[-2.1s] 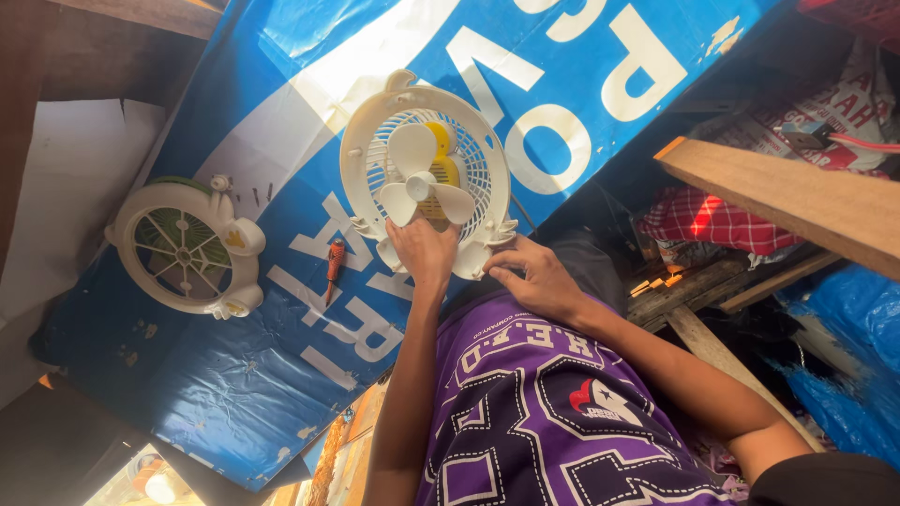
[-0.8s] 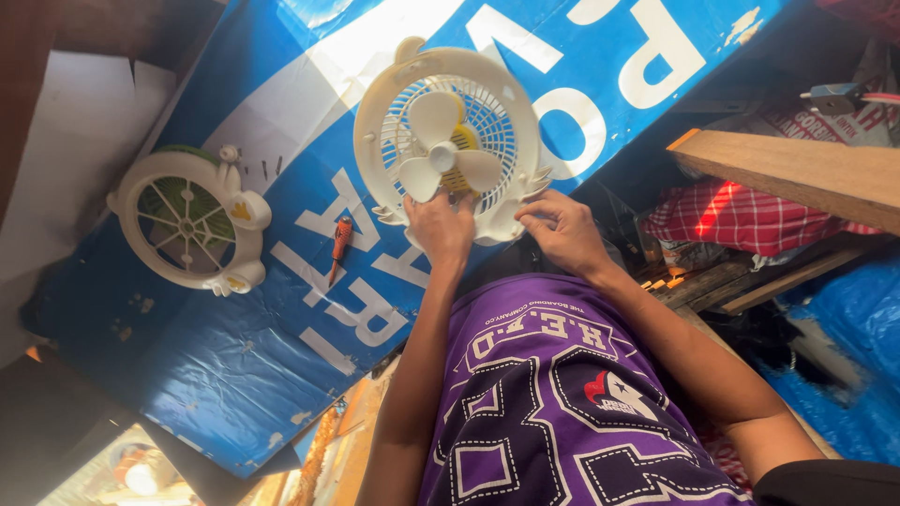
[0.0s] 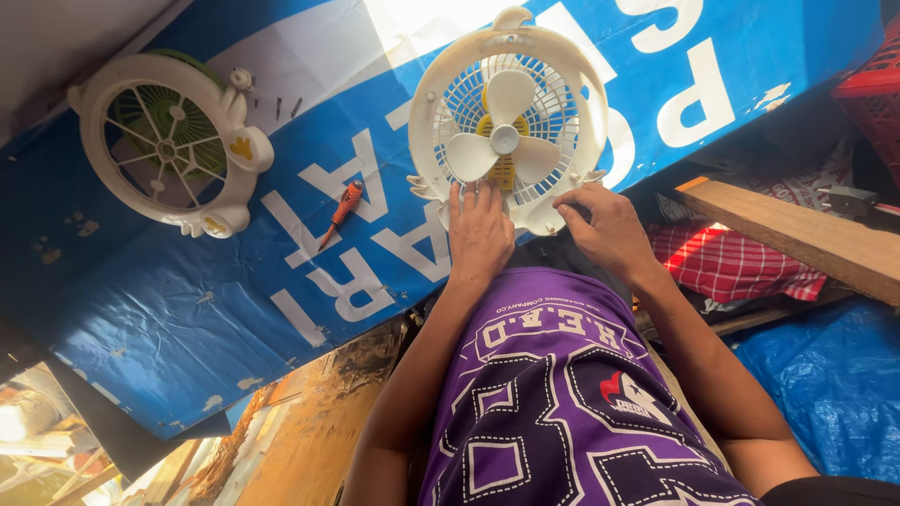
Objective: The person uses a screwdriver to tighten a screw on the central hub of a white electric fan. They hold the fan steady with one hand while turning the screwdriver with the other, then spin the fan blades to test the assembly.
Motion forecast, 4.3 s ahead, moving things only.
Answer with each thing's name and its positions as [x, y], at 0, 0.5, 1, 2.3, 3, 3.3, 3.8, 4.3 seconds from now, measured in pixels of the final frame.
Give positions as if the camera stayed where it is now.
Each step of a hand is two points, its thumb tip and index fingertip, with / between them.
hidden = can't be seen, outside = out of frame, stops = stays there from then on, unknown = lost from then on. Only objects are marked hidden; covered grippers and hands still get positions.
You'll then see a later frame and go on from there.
white electric fan with yellow motor: [506, 132] [499, 124] [490, 138] [507, 120] [537, 126] [521, 130] [531, 130] [522, 132]
left hand: [506, 216]/[492, 182] [491, 217]/[486, 201] [381, 222]/[383, 211] [518, 213]/[498, 188] [518, 191]/[512, 178] [506, 213]/[488, 180] [526, 255]/[484, 182] [525, 256]/[485, 176]
right hand: [562, 211]/[558, 204] [451, 182]/[436, 168] [385, 219]/[384, 203] [537, 194]/[526, 179] [521, 180]/[506, 169] [548, 178]/[542, 166] [547, 183]/[540, 179] [538, 197]/[532, 185]

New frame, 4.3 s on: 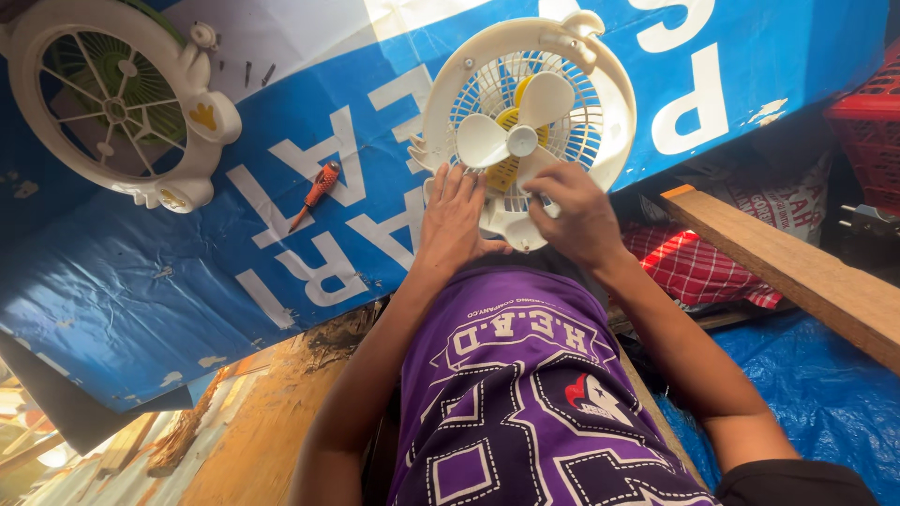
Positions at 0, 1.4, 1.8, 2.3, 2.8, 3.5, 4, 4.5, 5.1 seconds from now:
white electric fan with yellow motor: [525, 132] [530, 133] [530, 129] [529, 132] [531, 130] [509, 121] [518, 124] stops
orange-handled screwdriver: [316, 195] [316, 195] [316, 195] [316, 195] [316, 195] [313, 184] [539, 202] [522, 196] [506, 187]
left hand: [512, 256]/[479, 172] [513, 251]/[482, 176] [518, 253]/[482, 174] [518, 255]/[485, 177] [518, 254]/[482, 176] [504, 221]/[473, 173] [519, 245]/[477, 172] stops
right hand: [534, 202]/[530, 189] [506, 192]/[498, 182] [503, 188]/[495, 179] [535, 188]/[529, 171] [564, 194]/[559, 177] [344, 201]/[337, 186] [543, 220]/[543, 191] [519, 208]/[521, 191] [508, 201]/[517, 191]

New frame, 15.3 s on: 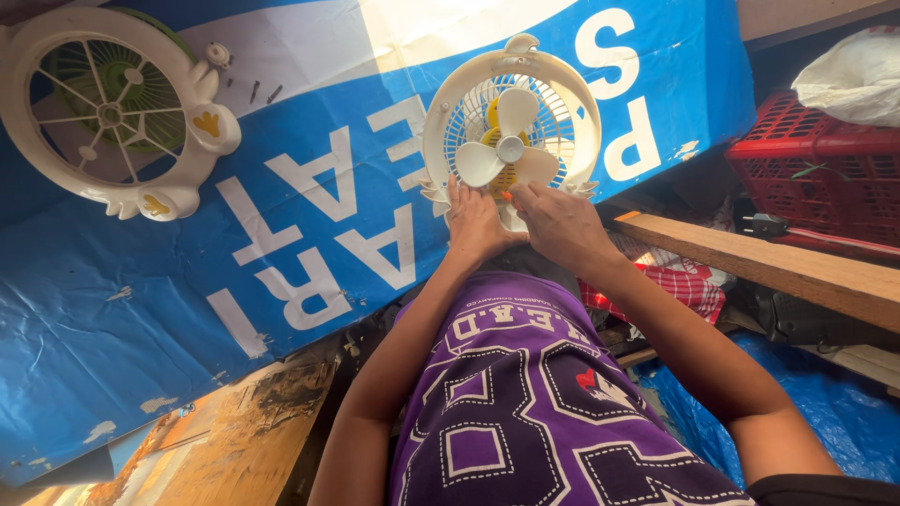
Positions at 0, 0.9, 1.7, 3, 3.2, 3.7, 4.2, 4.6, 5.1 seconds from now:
left hand: [533, 241]/[479, 186] [531, 229]/[482, 180] [532, 235]/[484, 182] [530, 237]/[488, 194] [531, 236]/[486, 186] [529, 240]/[481, 198] [517, 211]/[481, 168] [508, 216]/[480, 185] [512, 213]/[484, 183]

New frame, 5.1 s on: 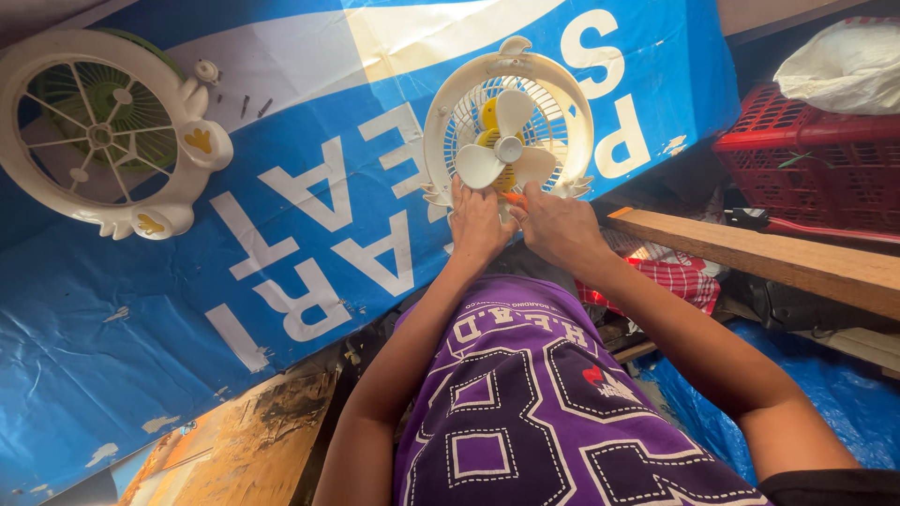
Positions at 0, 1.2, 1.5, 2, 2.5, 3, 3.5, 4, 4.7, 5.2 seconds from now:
white electric fan with yellow motor: [508, 143] [509, 146] [507, 145] [498, 152] [492, 159] [495, 159] [488, 164] [494, 158] stops
orange-handled screwdriver: [515, 200] [514, 200] [521, 194] [593, 214] [603, 224] [595, 225] [554, 232] [525, 211] [524, 211] [535, 207]
left hand: [514, 216]/[486, 187] [515, 223]/[485, 181] [518, 224]/[486, 188] [512, 232]/[481, 188] [501, 218]/[477, 195] [503, 213]/[479, 197] [491, 240]/[483, 222] [508, 252]/[484, 215] stops
right hand: [515, 214]/[533, 205] [514, 206]/[524, 196] [523, 202]/[533, 193] [621, 230]/[604, 217] [620, 243]/[610, 228] [607, 243]/[600, 226] [557, 247]/[559, 224] [526, 223]/[529, 206] [526, 225]/[527, 207] [536, 223]/[518, 206]

